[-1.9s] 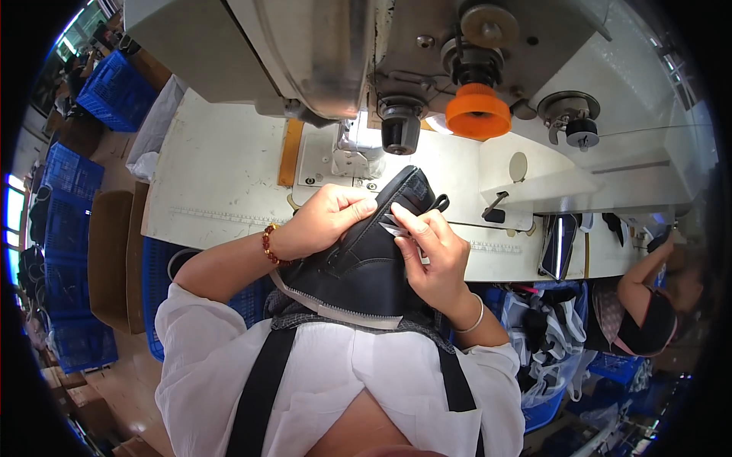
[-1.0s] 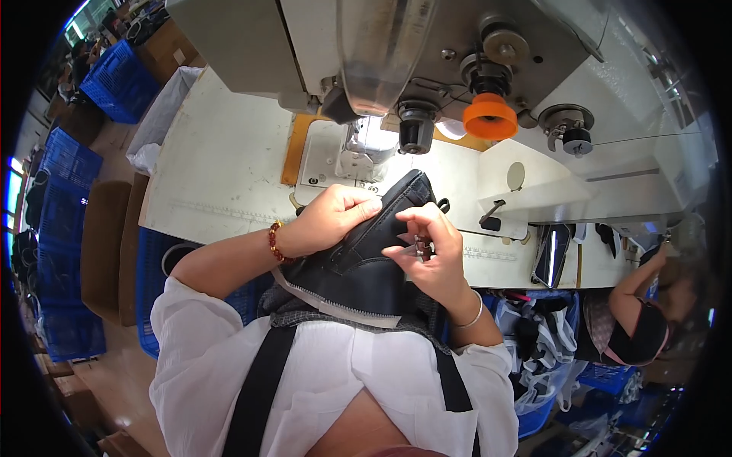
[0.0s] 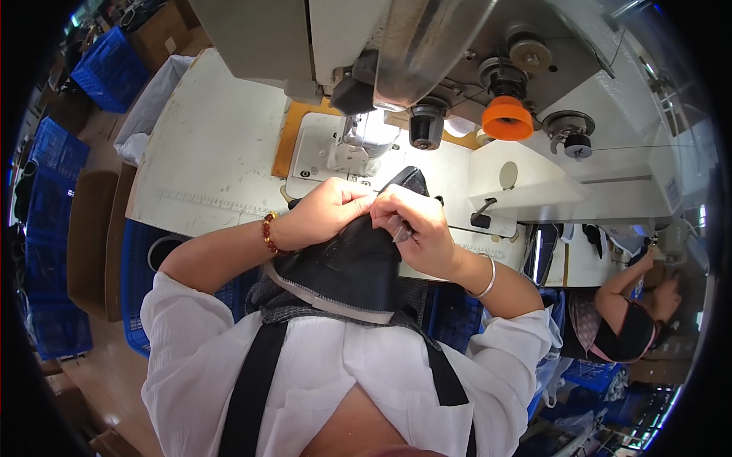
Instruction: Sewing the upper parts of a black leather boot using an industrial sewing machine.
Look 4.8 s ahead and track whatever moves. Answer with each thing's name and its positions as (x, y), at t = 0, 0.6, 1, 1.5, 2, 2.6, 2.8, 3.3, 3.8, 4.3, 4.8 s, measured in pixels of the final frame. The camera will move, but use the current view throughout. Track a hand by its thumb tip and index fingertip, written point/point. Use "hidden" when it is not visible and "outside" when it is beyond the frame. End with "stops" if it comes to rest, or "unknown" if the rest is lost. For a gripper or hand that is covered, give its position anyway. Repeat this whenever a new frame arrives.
metal thread snips: (403, 231) (474, 203) (411, 227) (404, 223) (401, 223) (402, 225) (402, 224) (398, 223) (400, 225) (399, 223) (411, 224)
right hand: (393, 222)/(382, 215) (460, 209)/(476, 192) (406, 237)/(410, 201) (403, 235)/(403, 202) (393, 228)/(395, 202) (401, 235)/(398, 204) (401, 234)/(398, 204) (394, 230)/(392, 205) (398, 233)/(395, 205) (396, 231)/(394, 204) (399, 230)/(402, 202)

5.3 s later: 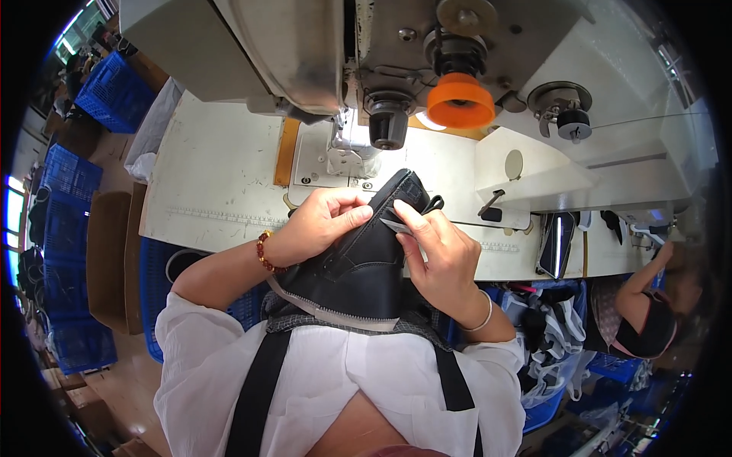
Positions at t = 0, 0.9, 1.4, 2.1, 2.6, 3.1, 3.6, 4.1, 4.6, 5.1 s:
metal thread snips: (404, 227) (403, 226) (402, 222) (407, 223) (405, 224) (418, 218) (400, 227) (398, 224) (405, 223) (383, 227)
right hand: (402, 236)/(400, 205) (389, 228)/(393, 202) (398, 231)/(394, 202) (392, 231)/(392, 203) (394, 234)/(389, 200) (403, 226)/(408, 192) (403, 236)/(394, 203) (402, 236)/(392, 204) (394, 228)/(390, 198) (382, 225)/(381, 214)

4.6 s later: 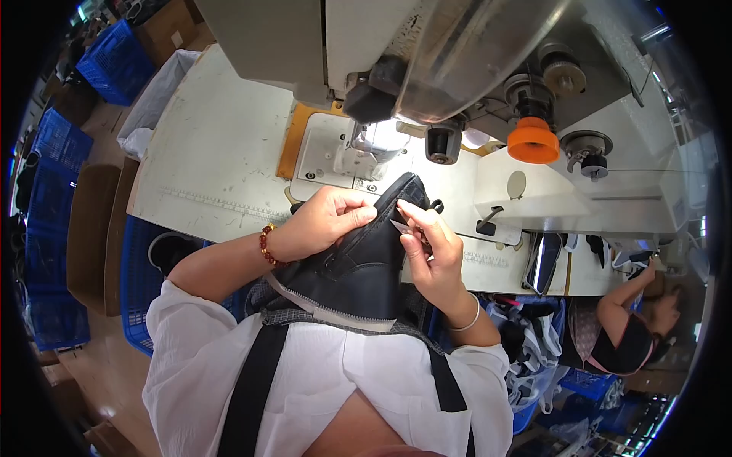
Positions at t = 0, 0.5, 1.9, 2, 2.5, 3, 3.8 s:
metal thread snips: (413, 230) (391, 231) (439, 241) (456, 232) (411, 237) (409, 228) (407, 226)
right hand: (401, 233)/(403, 203) (389, 229)/(392, 218) (408, 224)/(409, 228) (429, 218)/(433, 223) (407, 247)/(410, 214) (408, 239)/(411, 205) (410, 236)/(409, 207)

